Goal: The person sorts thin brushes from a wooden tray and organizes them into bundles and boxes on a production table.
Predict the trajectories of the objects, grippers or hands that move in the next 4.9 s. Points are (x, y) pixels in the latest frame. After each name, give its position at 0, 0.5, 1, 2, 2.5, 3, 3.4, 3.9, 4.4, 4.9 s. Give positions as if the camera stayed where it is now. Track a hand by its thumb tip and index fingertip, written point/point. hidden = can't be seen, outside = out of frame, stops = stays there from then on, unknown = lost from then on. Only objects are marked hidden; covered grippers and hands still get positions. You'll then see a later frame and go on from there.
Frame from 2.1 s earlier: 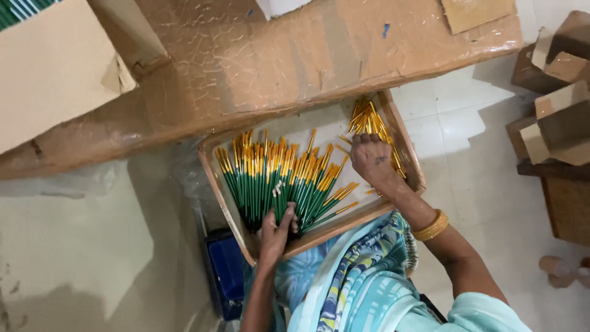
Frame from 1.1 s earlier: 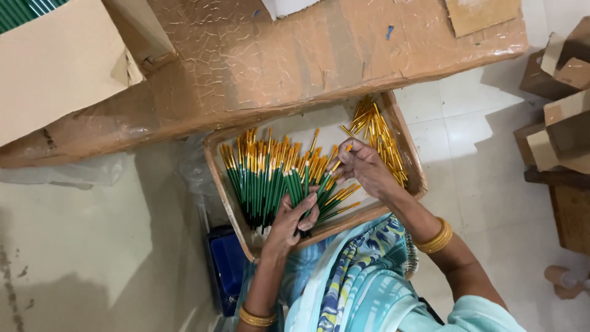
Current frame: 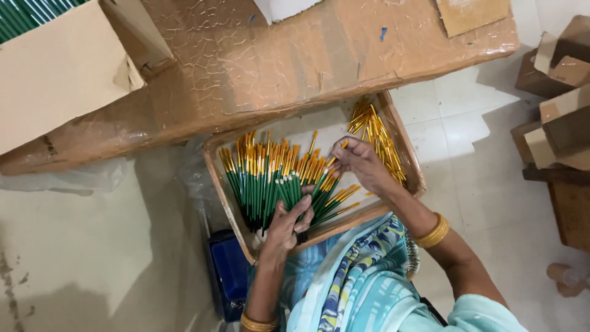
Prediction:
small bunch of green brush handles: (291, 193) (298, 194) (284, 208) (305, 200) (282, 201) (292, 192) (294, 199) (274, 205) (294, 189) (301, 197)
gold brush tip: hidden hidden hidden hidden hidden hidden hidden hidden (337, 149) (331, 171)
left hand: (308, 200)/(312, 189) (316, 198)/(319, 189) (292, 212)/(288, 203) (318, 203)/(318, 196) (292, 207)/(294, 198) (308, 198)/(312, 189) (307, 200)/(309, 194) (283, 209)/(284, 203) (304, 199)/(310, 187) (313, 198)/(317, 189)
right hand: (337, 152)/(335, 155) (342, 160)/(342, 162) (362, 126)/(357, 119) (330, 171)/(330, 178) (334, 117)/(326, 108) (335, 156)/(333, 159) (325, 173)/(323, 178) (345, 130)/(344, 112) (337, 150)/(334, 153) (330, 172)/(327, 177)

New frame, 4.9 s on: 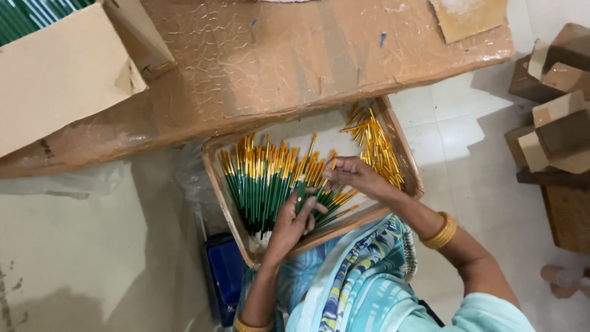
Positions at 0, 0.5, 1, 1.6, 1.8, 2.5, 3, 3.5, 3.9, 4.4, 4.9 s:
small bunch of green brush handles: (301, 198) (278, 206) (295, 197) (273, 209) (277, 211) (295, 199) (280, 207) (297, 195) (300, 200) (270, 208) hidden
gold brush tip: hidden hidden hidden hidden hidden hidden hidden (336, 154) (331, 165) hidden hidden
left hand: (312, 199)/(316, 191) (285, 214)/(287, 205) (308, 204)/(314, 191) (282, 206)/(286, 199) (285, 214)/(289, 206) (310, 203)/(313, 195) (285, 219)/(288, 212) (306, 199)/(313, 185) (314, 200)/(316, 187) (276, 213)/(271, 200) (301, 202)/(310, 193)
right hand: (328, 173)/(326, 178) (349, 134)/(342, 129) (334, 160)/(333, 164) (357, 126)/(350, 115) (351, 120)/(344, 113) (328, 170)/(328, 173) (355, 118)/(346, 104) (336, 152)/(335, 152) (329, 166)/(329, 165) (345, 121)/(340, 113) (328, 159)/(327, 160)

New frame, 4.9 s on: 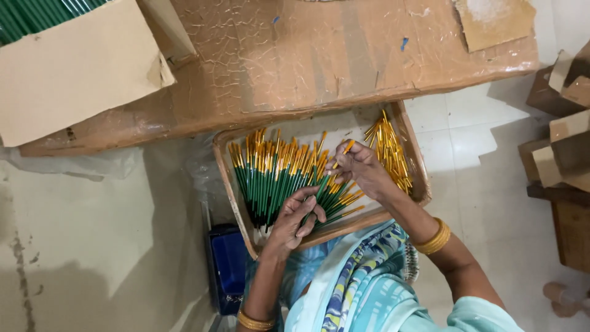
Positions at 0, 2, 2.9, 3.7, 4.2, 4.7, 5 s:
large bundle of green brush handles: hidden hidden hidden hidden outside outside (380, 25)
single green brush handle: hidden hidden hidden hidden (265, 56) (284, 20) (264, 41)
left hand: (311, 199)/(320, 190) outside outside outside outside (287, 69)/(280, 39) (264, 84)/(259, 61)
right hand: (340, 158)/(339, 159) (469, 91)/(436, 91) outside unknown

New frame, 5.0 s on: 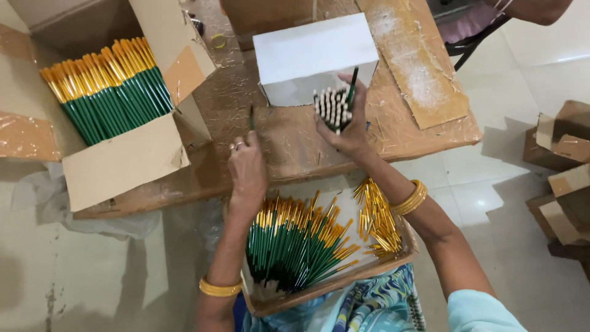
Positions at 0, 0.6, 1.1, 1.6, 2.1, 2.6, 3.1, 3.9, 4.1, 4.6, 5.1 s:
large bundle of green brush handles: (334, 109) (318, 129) (319, 130) (328, 119) (338, 109) (330, 119) (325, 126) stops
single green brush handle: (252, 121) (291, 130) hidden hidden hidden hidden hidden hidden hidden hidden hidden
single green brush handle: hidden hidden hidden (283, 110) (319, 102) hidden hidden hidden hidden hidden hidden
single green brush handle: hidden hidden hidden hidden hidden hidden hidden hidden hidden (264, 169) (279, 156)
left hand: (254, 151)/(249, 134) (299, 129)/(298, 124) (328, 105)/(321, 99) (282, 141)/(280, 136) (313, 138)/(310, 128) (339, 136)/(319, 111) (338, 139)/(320, 118) (331, 145)/(325, 131) (327, 144)/(321, 129) (323, 146)/(315, 129) (318, 150)/(324, 139)
right hand: (317, 115)/(342, 77) (311, 141)/(315, 113) (307, 141)/(315, 110) (313, 132)/(317, 119) (317, 125)/(321, 113) (315, 135)/(333, 99) (310, 147)/(325, 101) (308, 150)/(318, 107) (310, 147)/(318, 106) (307, 149)/(317, 106) (306, 142)/(317, 106)

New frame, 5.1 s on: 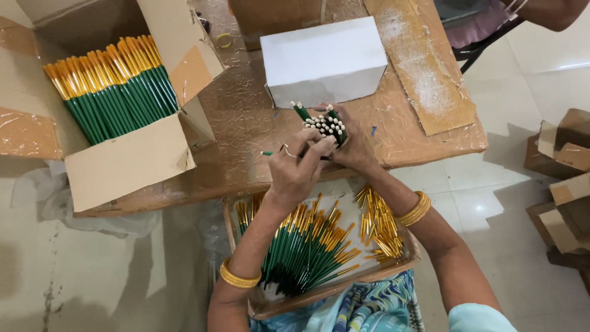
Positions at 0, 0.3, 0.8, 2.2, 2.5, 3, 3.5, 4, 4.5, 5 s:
large bundle of green brush handles: (326, 126) (329, 125) (329, 117) (389, 115) (321, 181) (332, 134) (325, 136) (310, 144) (380, 167) (378, 138)
white cardboard box: (324, 61) (324, 61) (324, 61) (324, 61) (324, 61) (324, 61) (324, 61) (324, 61) (324, 61) (339, 70)
single green brush handle: (284, 155) (295, 152) (301, 151) (304, 156) (303, 143) hidden hidden hidden hidden hidden
left hand: (324, 149)/(330, 138) (327, 145)/(326, 137) (333, 140)/(325, 127) (303, 119)/(316, 119) (309, 118)/(329, 115) (356, 152)/(312, 101) (345, 158)/(340, 128) (327, 136)/(312, 110) (322, 139)/(291, 107) (308, 123)/(291, 69)
right hand: (311, 142)/(323, 105) (310, 146)/(321, 105) (315, 136)/(328, 101) (351, 118)/(360, 109) (313, 174)/(304, 168) (322, 140)/(323, 113) (320, 151)/(320, 118) (319, 176)/(323, 127) (368, 211)/(385, 218) (361, 136)/(376, 134)

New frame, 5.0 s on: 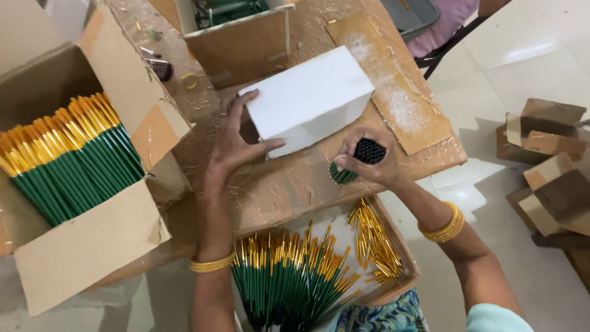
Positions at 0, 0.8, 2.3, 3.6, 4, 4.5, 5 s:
large bundle of green brush handles: (358, 160) (341, 83) (404, 59) (441, 150) (361, 253) (306, 293) (325, 320)
white cardboard box: (306, 100) (255, 43) (299, 60) (275, 116) stops
left hand: (282, 149)/(254, 94) (187, 124)/(190, 75) (262, 124)/(231, 71) (319, 198)/(308, 176) (319, 255)/(346, 245) (316, 290)/(323, 283) outside/(337, 331)
right hand: (339, 159)/(354, 155) (327, 70)/(344, 55) (391, 32)/(398, 39) (479, 124)/(477, 135) (345, 322)/(352, 314) outside outside

